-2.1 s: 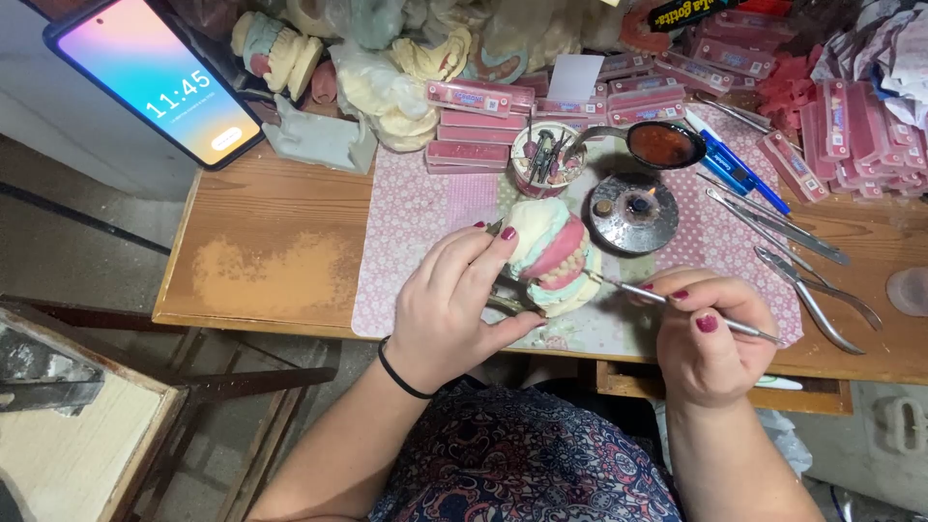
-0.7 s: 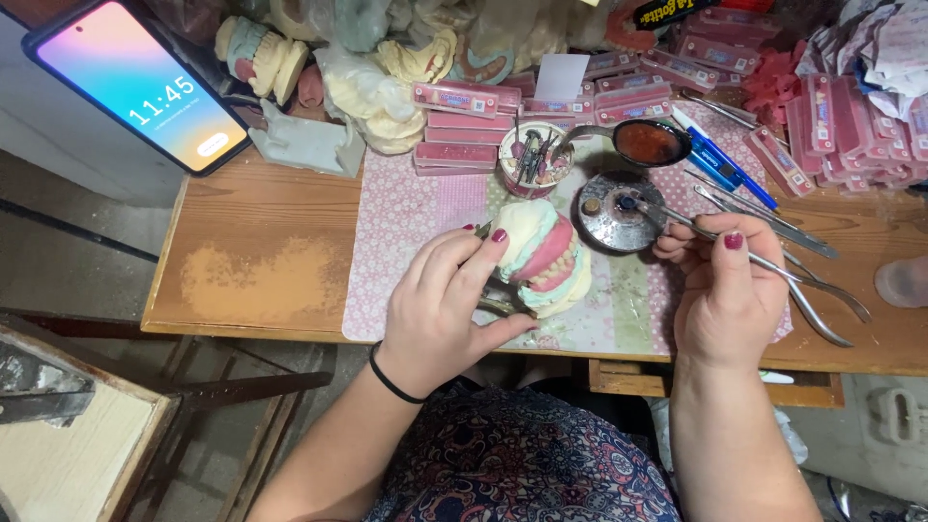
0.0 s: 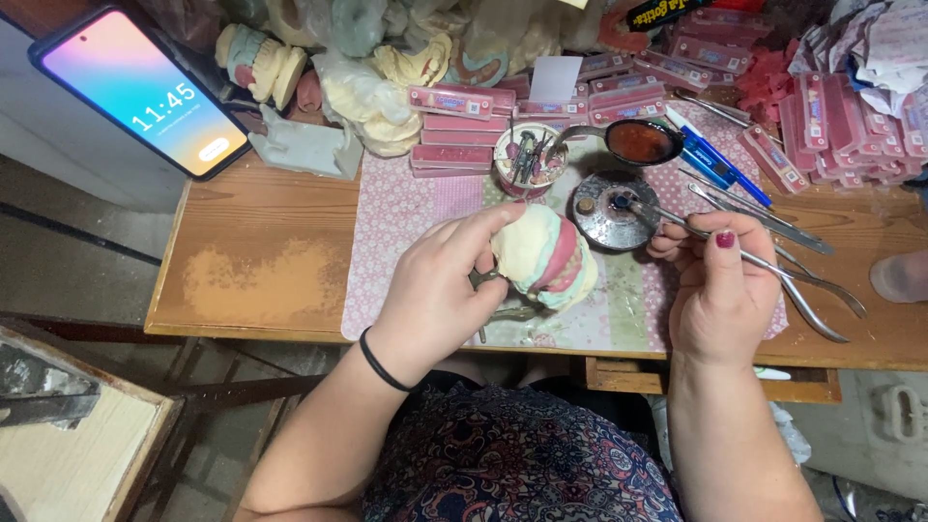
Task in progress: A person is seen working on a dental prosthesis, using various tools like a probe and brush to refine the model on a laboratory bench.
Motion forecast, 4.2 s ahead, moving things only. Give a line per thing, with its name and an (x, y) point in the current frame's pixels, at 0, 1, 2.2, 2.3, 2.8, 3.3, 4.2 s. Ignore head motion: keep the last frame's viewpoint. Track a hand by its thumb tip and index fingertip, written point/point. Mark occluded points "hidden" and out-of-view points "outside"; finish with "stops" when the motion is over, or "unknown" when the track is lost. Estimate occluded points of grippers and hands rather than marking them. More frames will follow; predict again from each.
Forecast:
dental articulator with denture casts: (536, 261) (527, 244) (529, 243) (529, 243) (527, 238) stops
thin metal wax spatula: (713, 241) (659, 332) (658, 340) (654, 342) (749, 187) (728, 243) (659, 308)
left hand: (486, 284)/(520, 214) (480, 255)/(475, 189) (481, 256)/(480, 189) (481, 256)/(480, 188) stops
right hand: (722, 227)/(703, 226) (663, 350)/(638, 326) (660, 354)/(635, 334) (654, 356)/(634, 338) (766, 173)/(735, 173) (749, 240)/(718, 238) (675, 318)/(652, 306)

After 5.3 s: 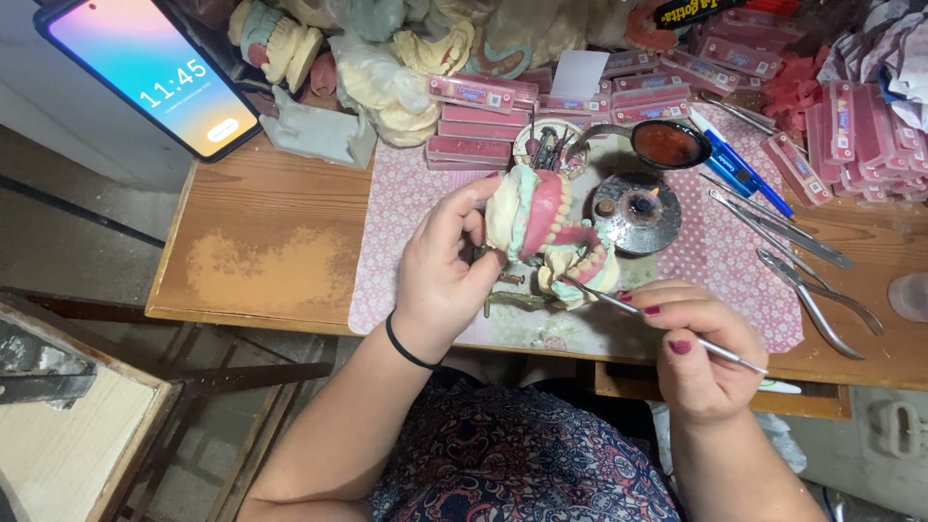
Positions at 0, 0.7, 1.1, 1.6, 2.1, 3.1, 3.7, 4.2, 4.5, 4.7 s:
dental articulator with denture casts: (542, 236) (540, 236) (540, 236) (539, 236) (540, 235) (539, 235) (524, 253) (511, 283) (501, 307) (517, 320)
thin metal wax spatula: (666, 323) (682, 282) (674, 278) (679, 279) (676, 280) (718, 254) (638, 275) (690, 288) (669, 289) (697, 284)
left hand: (487, 254)/(492, 183) (487, 253)/(493, 184) (488, 252)/(492, 182) (487, 251)/(493, 181) (490, 249)/(494, 182) (501, 240)/(490, 179) (511, 243)/(455, 179) (507, 284)/(541, 180) (534, 324)/(564, 249) (547, 320)/(534, 254)
right hand: (673, 334)/(654, 319) (705, 279)/(681, 276) (698, 271)/(677, 271) (704, 278)/(682, 272) (695, 273)/(671, 272) (745, 268)/(714, 245) (584, 354)/(647, 293) (585, 368)/(673, 330) (569, 363)/(643, 327) (603, 346)/(661, 305)

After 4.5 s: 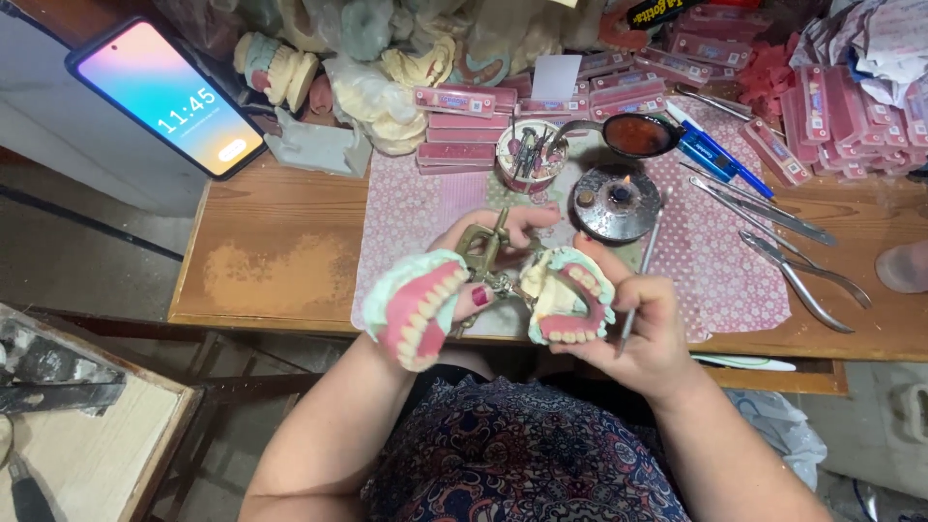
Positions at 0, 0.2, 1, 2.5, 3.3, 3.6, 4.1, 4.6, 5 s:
dental articulator with denture casts: (484, 293) (495, 301) (514, 260) (512, 245) (508, 245) (513, 241) stops
thin metal wax spatula: (644, 268) (671, 263) (743, 179) (641, 281) (640, 289) (638, 288) (620, 278) (620, 275) (628, 275)
left hand: (507, 302)/(537, 234) (521, 299)/(509, 240) (528, 250)/(507, 163) (527, 242)/(493, 198) (519, 230)/(491, 195) (520, 233)/(493, 195) (527, 258)/(493, 195) stops
right hand: (554, 345)/(621, 306) (587, 327)/(639, 285) (753, 169)/(739, 166) (640, 284)/(623, 275) (639, 295)/(626, 286) (621, 290)/(612, 280) (601, 276)/(589, 269) (607, 272)/(594, 266) (619, 274)/(605, 269)

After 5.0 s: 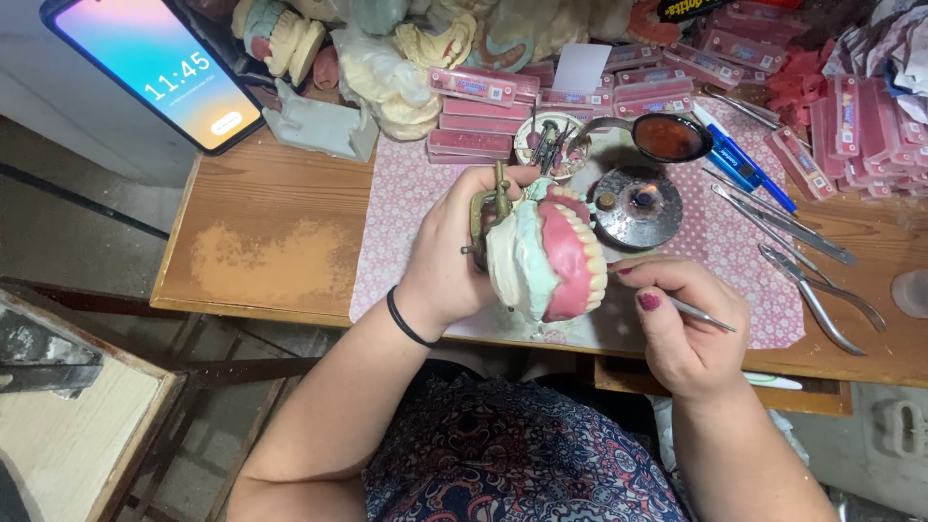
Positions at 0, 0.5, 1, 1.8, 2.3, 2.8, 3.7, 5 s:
dental articulator with denture casts: (539, 248) (534, 247) (521, 243) (508, 270) (554, 247) (534, 242) (530, 219) (525, 213)
thin metal wax spatula: (652, 290) (665, 304) (767, 235) (762, 227) (771, 188) (735, 259) (690, 282) (682, 289)
left hand: (547, 267)/(518, 196) (545, 260)/(515, 197) (536, 237)/(509, 182) (510, 230)/(505, 178) (549, 217)/(559, 157) (543, 230)/(543, 158) (545, 220)/(537, 146) (543, 211)/(533, 148)
right hand: (644, 290)/(627, 282) (654, 298)/(639, 290) (772, 224)/(752, 221) (764, 215)/(744, 213) (780, 180)/(756, 172) (751, 255)/(725, 250) (700, 288)/(682, 279) (702, 295)/(671, 284)

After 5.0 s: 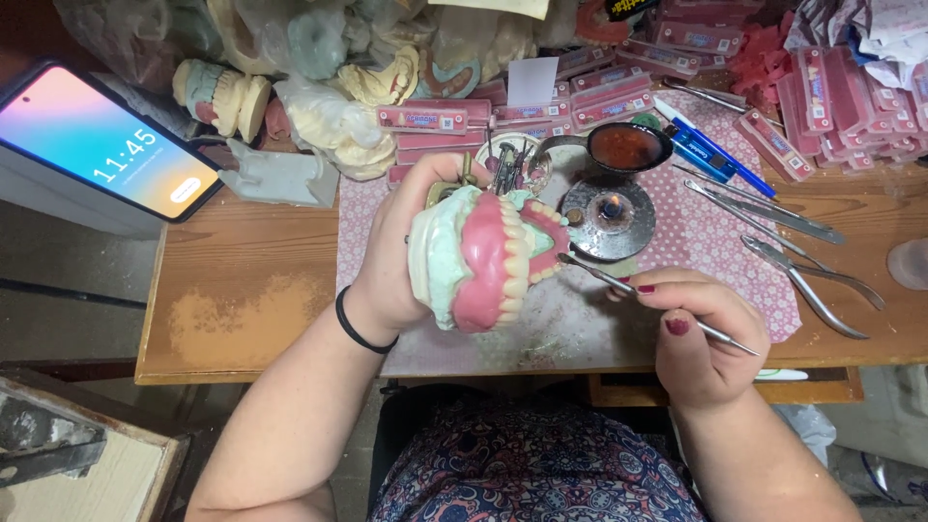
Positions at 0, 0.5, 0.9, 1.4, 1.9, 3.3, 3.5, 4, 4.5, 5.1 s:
thin metal wax spatula: (658, 304) (663, 307) (677, 307) (694, 240) (696, 239) (680, 299) (682, 295) (668, 300) (647, 313) (651, 303)
left hand: (497, 250)/(479, 186) (493, 242)/(480, 185) (492, 260)/(478, 181) (487, 228)/(480, 175) (479, 212)/(483, 174) (458, 173)/(489, 176) (458, 179)/(485, 175) (457, 175)/(490, 175) (465, 164)/(494, 171) (465, 185)/(489, 177)
right hand: (678, 310)/(647, 299) (678, 312)/(652, 304) (685, 308)/(664, 300) (709, 239)/(692, 231) (713, 234)/(693, 229) (697, 305)/(666, 294) (699, 302)/(670, 290) (687, 305)/(652, 295) (666, 318)/(630, 310) (665, 306)/(633, 299)

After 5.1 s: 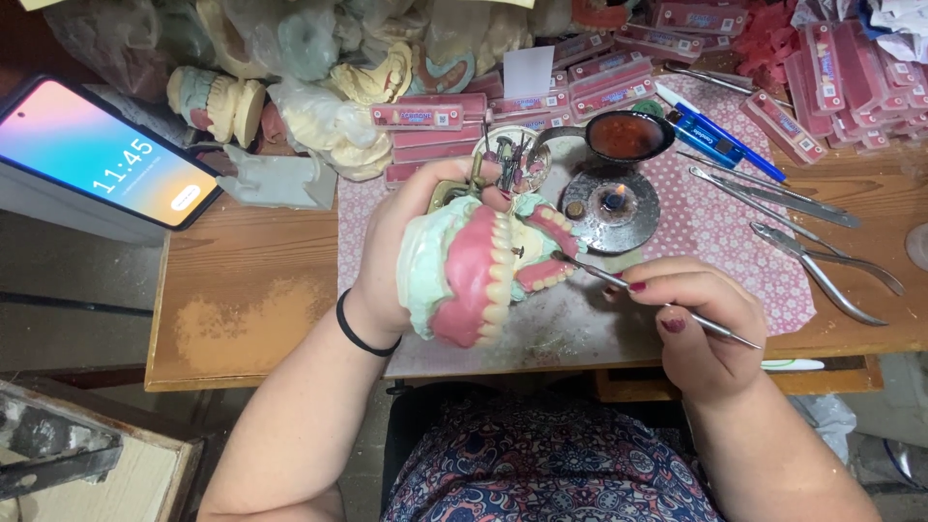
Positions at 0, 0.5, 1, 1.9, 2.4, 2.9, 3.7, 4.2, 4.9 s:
dental articulator with denture casts: (476, 264) (483, 269) (492, 273) (489, 270) (489, 278) (487, 278) (487, 284) (484, 284) (473, 275)
thin metal wax spatula: (657, 300) (635, 313) (642, 302) (759, 201) (756, 207) (647, 296) (639, 307) (638, 311) (639, 317)
left hand: (460, 186)/(486, 176) (499, 272)/(482, 181) (511, 283)/(495, 185) (487, 239)/(470, 151) (497, 249)/(463, 155) (497, 244)/(458, 155) (500, 251)/(460, 158) (494, 249)/(455, 158) (481, 230)/(443, 146)
right hand: (671, 303)/(638, 296) (648, 326)/(620, 305) (654, 311)/(626, 297) (761, 188)/(734, 180) (762, 197)/(734, 190) (658, 306)/(633, 290) (653, 323)/(628, 303) (652, 330)/(626, 309) (649, 334)/(629, 316)

